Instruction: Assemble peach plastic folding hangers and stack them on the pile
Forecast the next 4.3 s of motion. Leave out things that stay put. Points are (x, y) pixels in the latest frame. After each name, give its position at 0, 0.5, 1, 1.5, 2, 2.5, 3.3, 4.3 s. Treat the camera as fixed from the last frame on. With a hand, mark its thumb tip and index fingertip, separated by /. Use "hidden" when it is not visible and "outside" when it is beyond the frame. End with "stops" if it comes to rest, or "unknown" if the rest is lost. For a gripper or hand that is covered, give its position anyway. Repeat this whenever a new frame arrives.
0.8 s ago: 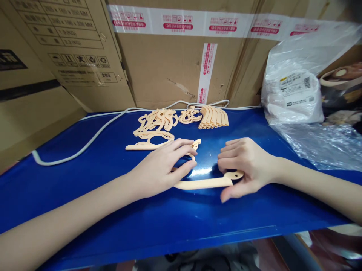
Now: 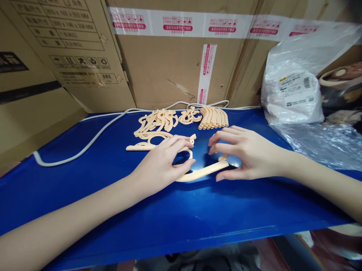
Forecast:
peach folding hanger: (188, 163) (186, 163) (187, 169) (189, 167) (189, 163) (187, 162) (202, 163) (193, 152)
left hand: (194, 160)/(195, 150) (192, 158)/(194, 150) (192, 157)/(193, 152) (193, 160)/(193, 156) (194, 162)/(193, 157) (181, 153)/(194, 153) (188, 166)/(197, 148) (191, 172)/(193, 134)
right hand: (216, 180)/(212, 158) (214, 177)/(209, 163) (218, 199)/(205, 185) (220, 190)/(205, 186) (213, 174)/(199, 175) (214, 160)/(202, 165) (210, 177)/(196, 149) (210, 147)/(223, 157)

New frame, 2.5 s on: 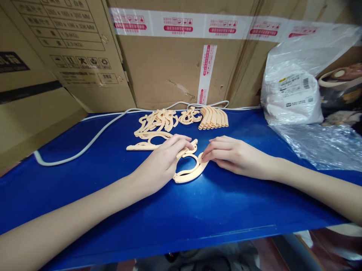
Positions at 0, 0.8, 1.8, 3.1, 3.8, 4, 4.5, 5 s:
peach folding hanger: (188, 161) (203, 162) (193, 152) (154, 139) stops
left hand: (181, 152)/(194, 153) (188, 166)/(197, 148) (192, 172)/(194, 134) (154, 148)/(152, 126) (151, 148)/(154, 125) (152, 148)/(154, 125) (154, 149)/(154, 126) (155, 145)/(153, 124)
right hand: (214, 160)/(202, 164) (210, 176)/(196, 149) (211, 147)/(223, 156) (211, 166)/(200, 149) stops

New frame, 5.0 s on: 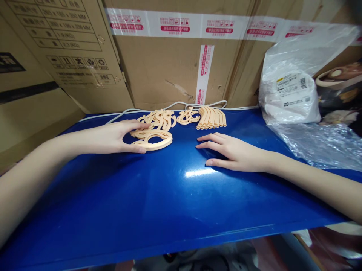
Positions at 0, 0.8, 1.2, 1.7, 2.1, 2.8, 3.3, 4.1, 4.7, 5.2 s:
peach folding hanger: (151, 140) (148, 141) (149, 141) (149, 141) (149, 141) (150, 140) (150, 140) (148, 141) (143, 141) (142, 141)
left hand: (150, 146)/(149, 124) (129, 139)/(129, 133) (134, 135)/(132, 133) (129, 135)/(132, 131) (139, 136)/(133, 131) (136, 133)/(132, 133) (134, 134)/(133, 134) (135, 133)/(131, 133) (130, 132)/(129, 131) (126, 150)/(131, 120)
right hand: (207, 166)/(195, 150) (205, 166)/(195, 150) (206, 166)/(196, 150) (206, 166)/(195, 150) (207, 166)/(195, 150) (207, 166)/(196, 150) (207, 165)/(196, 150) (169, 146)/(172, 139) (162, 144)/(167, 139) (158, 146)/(163, 135)

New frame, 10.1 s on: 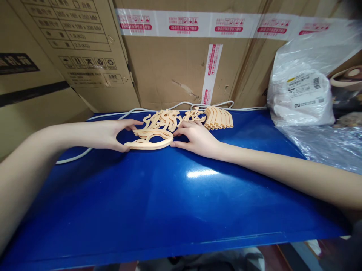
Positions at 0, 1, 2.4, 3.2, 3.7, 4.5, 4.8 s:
pair of curved peach hanger arms: (228, 117) (228, 117) (241, 117) (219, 165) (214, 168) (214, 170) (213, 171)
left hand: (131, 147)/(141, 123) (209, 164)/(202, 142) (208, 173)/(206, 147) (215, 176)/(206, 158) (204, 174)/(199, 170) (200, 176)/(195, 175) (199, 176)/(193, 175)
right hand: (170, 145)/(173, 137) (217, 159)/(205, 141) (241, 122)/(247, 123) (234, 171)/(238, 165) (228, 178)/(220, 165) (224, 168)/(219, 159) (208, 130)/(207, 128)

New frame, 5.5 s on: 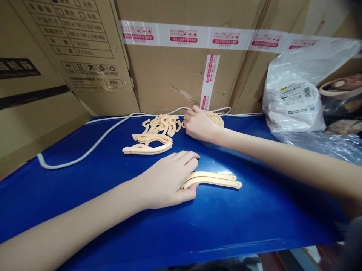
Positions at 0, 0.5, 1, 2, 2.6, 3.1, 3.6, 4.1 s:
pair of curved peach hanger arms: (210, 178) (209, 174) (206, 167) stops
small peach hanger hook: (189, 119) (195, 98) (218, 147) (215, 150) (215, 149) (216, 147) (218, 146) (220, 146)
peach hanger center piece: hidden hidden hidden hidden hidden (166, 123) (171, 123) (175, 122)
left hand: (196, 184)/(189, 184) (195, 177)/(188, 177) (197, 169)/(195, 167) (195, 173)/(195, 169) (163, 121)/(156, 122) (168, 117)/(160, 117) (181, 120)/(173, 117) (182, 119)/(175, 116)
right hand: (185, 125)/(187, 126) (202, 98)/(202, 104) (225, 151)/(224, 153) (219, 159)/(217, 159) (223, 155)/(218, 158) (224, 155)/(219, 157) (226, 155)/(221, 158) (228, 155)/(223, 158)

